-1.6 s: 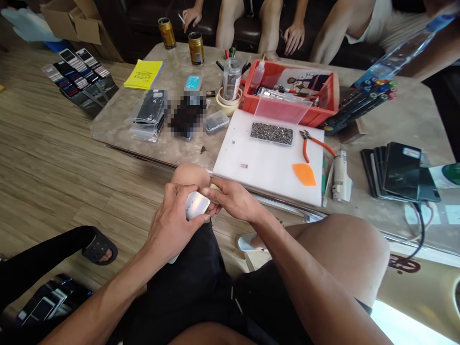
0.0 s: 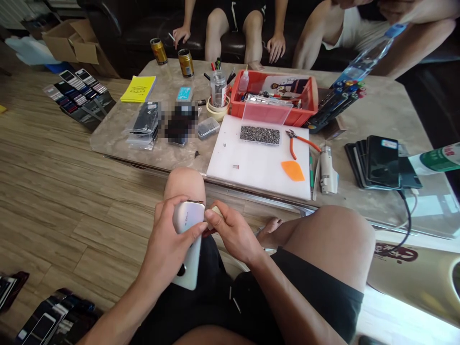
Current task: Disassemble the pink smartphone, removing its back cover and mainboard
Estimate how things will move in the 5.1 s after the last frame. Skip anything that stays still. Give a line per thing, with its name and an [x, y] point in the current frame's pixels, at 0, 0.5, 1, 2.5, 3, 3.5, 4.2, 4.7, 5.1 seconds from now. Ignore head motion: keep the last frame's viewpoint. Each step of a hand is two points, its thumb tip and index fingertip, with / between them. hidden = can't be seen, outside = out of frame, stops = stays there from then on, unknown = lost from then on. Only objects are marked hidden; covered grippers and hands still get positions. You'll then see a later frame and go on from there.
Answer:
pink smartphone body: [189, 243] [186, 280] [186, 286] [198, 288] [195, 283] [191, 279] [198, 292] stops
pearly phone back cover with black inside: [189, 243] [186, 280] [185, 286] [197, 288] [193, 283] [189, 279] [196, 292] stops
small metal pry blade: [215, 212] [204, 251] [202, 259] [211, 247] [260, 174] stops
orange plastic pry card: [293, 171] [293, 171] [293, 171] [293, 171] [293, 173] [293, 175] [211, 255] [225, 244] [215, 253]
left hand: [201, 220]/[188, 200] [185, 254]/[190, 240] [175, 253]/[184, 249] [183, 268]/[189, 256] unknown
right hand: [206, 209]/[213, 224] [195, 257]/[204, 260] [195, 263]/[207, 267] [201, 250]/[211, 259] [275, 165]/[277, 162] [292, 175]/[294, 181] [212, 259]/[217, 257] [218, 243]/[228, 242] [209, 258]/[223, 259]

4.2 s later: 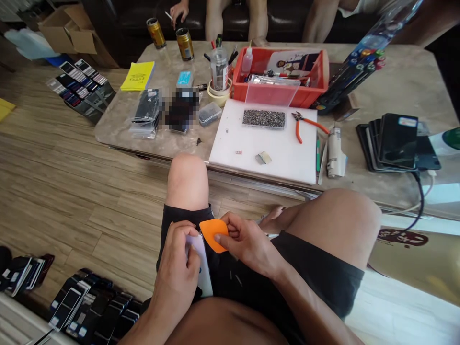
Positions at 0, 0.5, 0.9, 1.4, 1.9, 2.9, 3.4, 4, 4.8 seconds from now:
pink smartphone body: [202, 266] [202, 265] [202, 266] [202, 266] [201, 265] [196, 266] [206, 264] [214, 272] [208, 273]
pearly phone back cover with black inside: [201, 266] [201, 265] [201, 266] [201, 266] [201, 265] [195, 266] [205, 264] [214, 272] [208, 273]
orange plastic pry card: [214, 234] [226, 223] [217, 232] [213, 239] [205, 228] [208, 225] [216, 226] [224, 227] [236, 292]
left hand: [190, 247]/[196, 235] [188, 247]/[195, 235] [189, 246]/[197, 235] [189, 244]/[195, 236] [189, 243]/[195, 233] [197, 239]/[190, 237] [212, 236]/[201, 235] [220, 232]/[214, 226] [211, 237]/[203, 234]
right hand: [215, 237]/[220, 236] [220, 222]/[230, 223] [212, 236]/[225, 238] [209, 241]/[223, 249] [204, 221]/[211, 236] [203, 222]/[211, 230] [221, 226]/[216, 232] [220, 205]/[233, 222] [232, 274]/[247, 298]

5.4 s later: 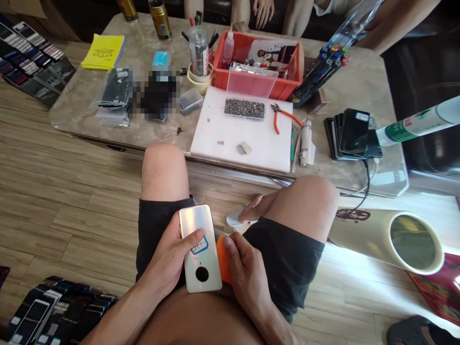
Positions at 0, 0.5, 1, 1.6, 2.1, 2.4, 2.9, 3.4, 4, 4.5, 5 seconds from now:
pink smartphone body: [200, 248] [220, 269] [226, 271] [202, 215] [190, 217] [191, 226] [191, 239] [206, 257] [229, 279] [232, 235] [186, 216]
pearly phone back cover with black inside: [200, 248] [220, 269] [226, 271] [202, 215] [190, 217] [191, 226] [191, 239] [206, 257] [229, 279] [232, 235] [186, 216]
orange plastic pry card: [224, 259] [233, 220] [228, 218] [244, 232] [224, 231] [210, 213] [199, 186] [228, 220] [236, 234] [267, 214] [207, 185]
left hand: [211, 232]/[204, 219] [238, 259]/[230, 239] [248, 272]/[243, 245] [183, 185]/[179, 188] [178, 175]/[179, 179] [188, 181]/[191, 183] [199, 191]/[201, 195] [216, 241]/[215, 230] [252, 283]/[250, 272] [211, 228]/[205, 218] [177, 230]/[186, 193]
right hand: [226, 235]/[232, 258] [228, 200]/[241, 219] [223, 206]/[234, 221] [243, 213]/[239, 224] [216, 207]/[217, 225] [203, 192]/[207, 208] [197, 175]/[203, 189] [222, 197]/[231, 214] [223, 240]/[240, 241] [252, 206]/[262, 220] [189, 185]/[204, 191]

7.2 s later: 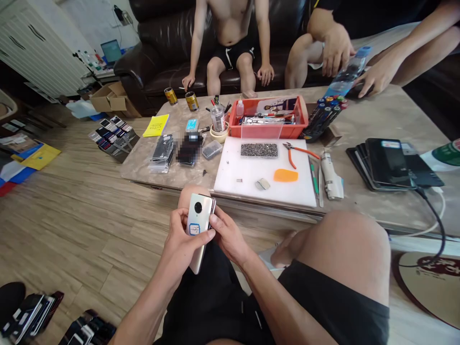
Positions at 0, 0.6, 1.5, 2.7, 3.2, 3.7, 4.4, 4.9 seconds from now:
pink smartphone body: [206, 228] [207, 232] [208, 233] [217, 231] [220, 237] [222, 239] [231, 239] [261, 224]
pearly phone back cover with black inside: [198, 228] [199, 232] [194, 236] [188, 233] [191, 234] [191, 235] [197, 225] [206, 168]
small black phone speaker module: hidden hidden hidden [224, 256] [226, 263] [227, 265] [237, 264] [269, 245]
left hand: [211, 228]/[191, 213] [213, 231]/[195, 215] [206, 230]/[199, 217] [191, 223]/[193, 219] [195, 225]/[196, 220] [195, 225]/[197, 220] [201, 216]/[202, 214] [209, 163]/[206, 159]
right hand: [208, 215]/[199, 202] [208, 215]/[203, 204] [211, 212]/[202, 209] [221, 210]/[213, 211] [215, 227]/[216, 214] [214, 237]/[217, 216] [232, 222]/[231, 211] [263, 203]/[259, 199]

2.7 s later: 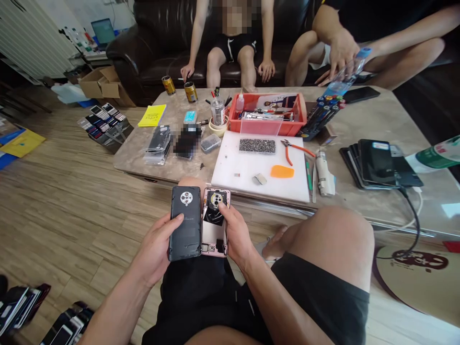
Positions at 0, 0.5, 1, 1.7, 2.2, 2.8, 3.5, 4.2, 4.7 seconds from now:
pink smartphone body: [215, 222] [218, 228] [219, 230] [229, 230] [258, 216] [255, 219] [240, 227] [237, 230] [235, 228]
pearly phone back cover with black inside: [185, 223] [188, 225] [189, 226] [195, 217] [204, 162] [201, 170] stops
thin black adhesive strip: hidden hidden hidden hidden hidden hidden [253, 215] [257, 231] [256, 218]
small black phone speaker module: [221, 246] [223, 253] [224, 254] [234, 255] [265, 237] [261, 243] [248, 252] [246, 254] [244, 252]
left hand: [190, 214]/[190, 210] [194, 215]/[194, 212] [194, 215]/[195, 212] [200, 207]/[200, 206] [208, 156]/[205, 151] [232, 189]/[230, 189] [244, 211]/[241, 204] [239, 214]/[237, 209] [238, 210]/[235, 205]
right hand: [219, 202]/[211, 203] [213, 219]/[213, 207] [212, 228]/[215, 208] [230, 214]/[229, 203] [261, 196]/[256, 193] [256, 202]/[253, 195] [251, 213]/[254, 215] [259, 211]/[261, 222] [268, 208]/[267, 219]

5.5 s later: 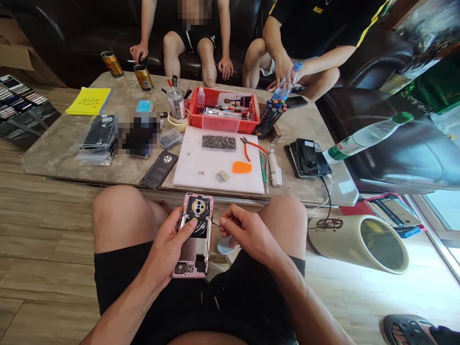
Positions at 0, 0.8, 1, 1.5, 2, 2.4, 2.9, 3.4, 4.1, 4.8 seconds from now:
pink smartphone body: [194, 236] [194, 240] [189, 241] [186, 230] stops
thin black adhesive strip: [217, 224] [217, 221] [235, 208] [211, 240] [211, 236] [213, 234] [213, 235] [210, 242] [207, 240] [227, 232]
small black phone speaker module: [200, 263] [199, 266] [195, 268] [197, 254] [199, 253] [202, 252] [198, 250] [199, 250] [202, 249] [218, 247]
left hand: [200, 216]/[199, 211] [202, 222]/[200, 216] [198, 220]/[196, 217] [191, 212]/[186, 208] [197, 212]/[190, 208] [196, 213]/[189, 210] [190, 211]/[184, 209] [192, 213]/[185, 212] [191, 216]/[188, 216] [191, 211]/[185, 209]
right hand: [222, 218]/[225, 224] [222, 217]/[225, 221] [235, 201]/[241, 206] [204, 252]/[210, 246] [210, 247]/[212, 248] [214, 243]/[215, 245] [204, 258]/[211, 247] [212, 251]/[211, 253] [212, 248]/[209, 248] [221, 241]/[227, 236]

